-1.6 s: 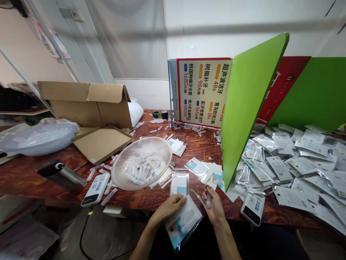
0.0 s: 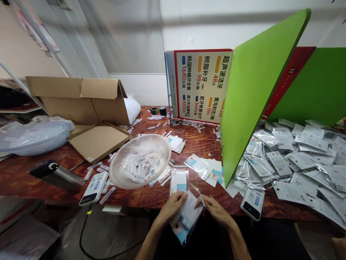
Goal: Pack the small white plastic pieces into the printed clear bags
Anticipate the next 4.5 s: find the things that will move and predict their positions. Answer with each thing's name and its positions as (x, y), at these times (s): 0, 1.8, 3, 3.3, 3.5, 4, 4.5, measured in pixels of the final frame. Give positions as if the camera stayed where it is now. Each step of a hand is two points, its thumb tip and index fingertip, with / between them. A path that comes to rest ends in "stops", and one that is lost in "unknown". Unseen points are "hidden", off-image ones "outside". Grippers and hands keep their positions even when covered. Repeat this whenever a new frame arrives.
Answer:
printed clear bag: (179, 181) (179, 181) (177, 180) (176, 176) (177, 179) (177, 186) (177, 194)
left hand: (189, 192)/(184, 203) (176, 186)/(172, 179) (174, 178)/(173, 185) (173, 180)/(174, 179) unknown
right hand: (201, 199)/(195, 209) (261, 194)/(254, 200) (196, 150)/(196, 150) (196, 134)/(195, 134) (192, 125)/(193, 124) (185, 129)/(184, 127) (182, 176)/(182, 179)

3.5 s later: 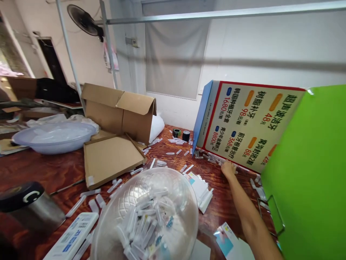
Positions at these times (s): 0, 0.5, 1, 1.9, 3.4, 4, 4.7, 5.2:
right hand: (224, 165)/(224, 163) (215, 170)/(213, 166) outside outside outside unknown

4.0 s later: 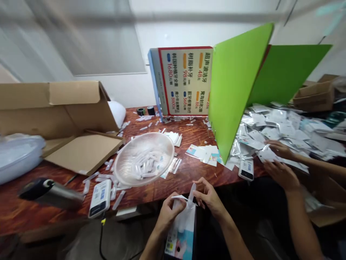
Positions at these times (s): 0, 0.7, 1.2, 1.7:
printed clear bag: (181, 230) (214, 220) (209, 205) (203, 201)
small white plastic piece: (192, 193) (214, 201) hidden hidden
left hand: (187, 201)/(183, 205) (216, 206)/(206, 215) (207, 186)/(204, 198) (212, 211)/(209, 193)
right hand: (192, 191)/(194, 185) (217, 201)/(212, 198) (215, 188)/(211, 189) (209, 185)/(205, 189)

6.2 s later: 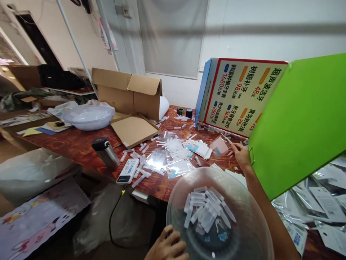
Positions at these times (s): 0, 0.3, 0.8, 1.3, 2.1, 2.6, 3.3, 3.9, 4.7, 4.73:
translucent plastic basin: (217, 220) (197, 191) stops
printed clear bag: (220, 147) (225, 152) (183, 187) (169, 199) (143, 233) (103, 243) (123, 215) (131, 230) outside outside
left hand: (187, 253)/(185, 253) (188, 223)/(189, 224) (181, 186)/(180, 181) (169, 187)/(170, 182) (149, 207)/(157, 216) (97, 225)/(107, 228) (117, 201)/(123, 197) (129, 210)/(138, 205) (125, 228)/(136, 234) (123, 229)/(133, 236)
right hand: (231, 142)/(228, 144) (242, 143)/(239, 145) (198, 165)/(196, 171) (202, 178)/(202, 177) (156, 218)/(160, 219) (135, 186)/(131, 187) (146, 189)/(152, 194) (158, 187)/(157, 185) (133, 216)/(142, 211) (131, 217)/(140, 211)

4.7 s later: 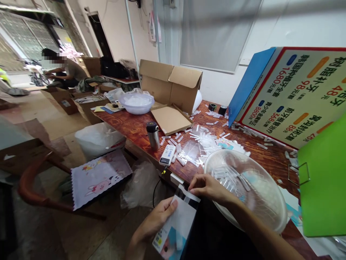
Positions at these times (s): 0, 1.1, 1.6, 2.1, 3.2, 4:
printed clear bag: (176, 225) (180, 233) (182, 228) (168, 206) (245, 255) outside
left hand: (181, 202)/(184, 210) (182, 221)/(186, 212) (186, 211)/(189, 214) (167, 191)/(169, 194) outside/(244, 238) outside
right hand: (188, 194)/(190, 191) (195, 211)/(194, 208) (199, 202)/(194, 207) (177, 162)/(175, 155) (253, 236)/(252, 239) outside

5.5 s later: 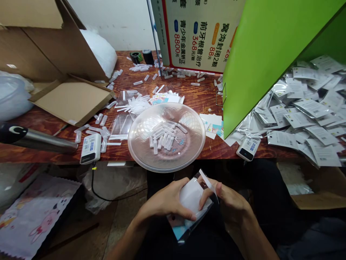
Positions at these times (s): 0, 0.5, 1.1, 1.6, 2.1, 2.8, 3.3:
printed clear bag: (190, 207) (189, 206) (188, 208) (188, 209) (188, 209) (188, 209) (187, 199)
left hand: (196, 223)/(193, 192) (194, 220)/(191, 192) (195, 223)/(191, 194) (195, 224)/(191, 195) (195, 225)/(191, 196) (195, 226)/(191, 198) (194, 210)/(192, 180)
right hand: (223, 184)/(203, 213) (220, 184)/(208, 198) (211, 191)/(203, 207) (212, 193)/(201, 211) (213, 196)/(202, 213) (211, 198)/(200, 215) (221, 189)/(202, 190)

